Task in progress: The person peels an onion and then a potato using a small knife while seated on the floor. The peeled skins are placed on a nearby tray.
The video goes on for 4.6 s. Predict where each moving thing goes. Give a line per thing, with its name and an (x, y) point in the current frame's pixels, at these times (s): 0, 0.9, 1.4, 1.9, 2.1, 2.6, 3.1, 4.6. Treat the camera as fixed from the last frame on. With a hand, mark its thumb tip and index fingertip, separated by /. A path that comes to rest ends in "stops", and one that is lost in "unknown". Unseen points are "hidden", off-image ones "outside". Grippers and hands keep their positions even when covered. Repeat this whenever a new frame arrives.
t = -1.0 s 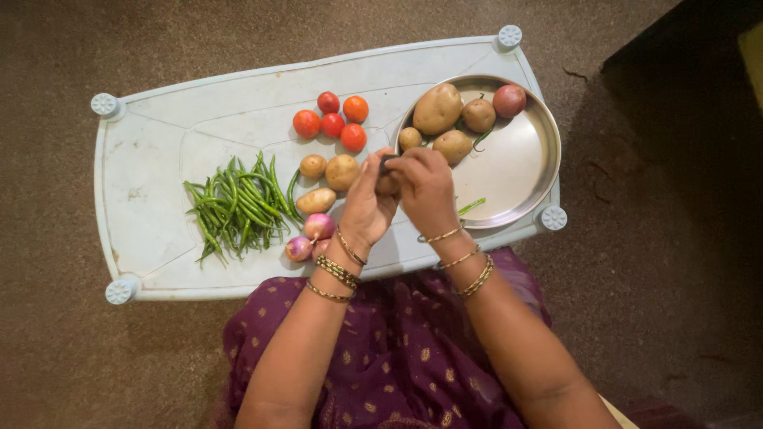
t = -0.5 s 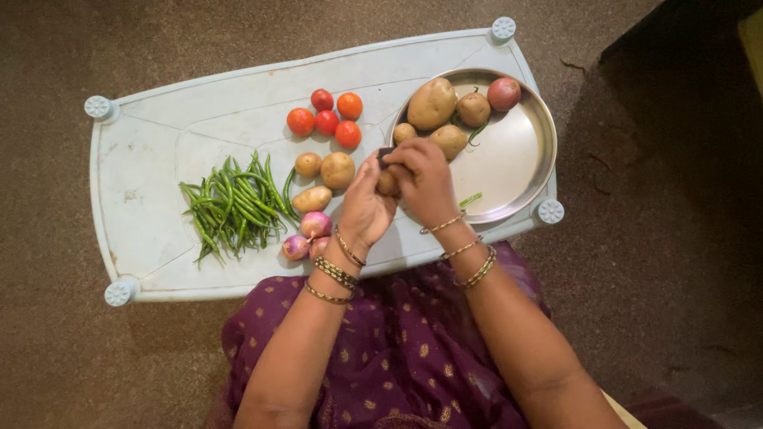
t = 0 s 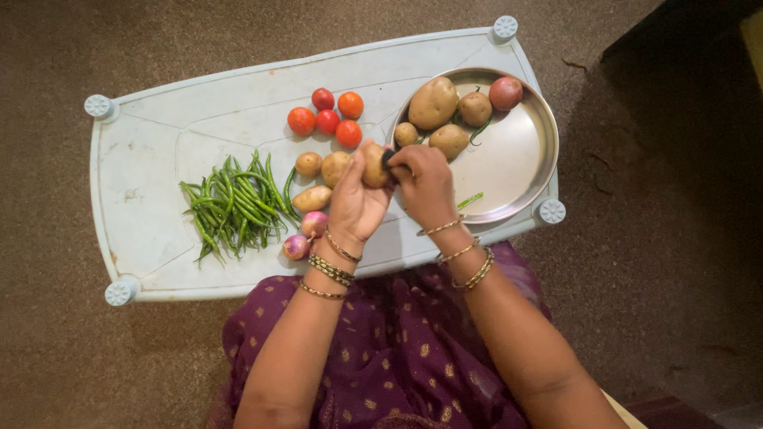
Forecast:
brown oval potato: (374, 166) (386, 175) (382, 174) (366, 164) (366, 162) (391, 179) (358, 161) (368, 159)
small black peeling tool: (387, 161) (391, 152) (388, 152) (370, 179) (371, 168) (390, 153) (361, 176) (369, 170)
left hand: (354, 154)/(371, 143) (367, 158)/(385, 150) (360, 156)/(375, 150) (341, 153)/(358, 139) (345, 151)/(361, 138) (376, 163)/(386, 153) (337, 151)/(354, 139) (348, 153)/(373, 148)
right hand: (396, 169)/(396, 163) (400, 160)/(396, 151) (398, 163)/(393, 153) (376, 189)/(375, 187) (380, 183)/(375, 177) (401, 159)/(397, 152) (370, 190)/(364, 183) (377, 186)/(370, 175)

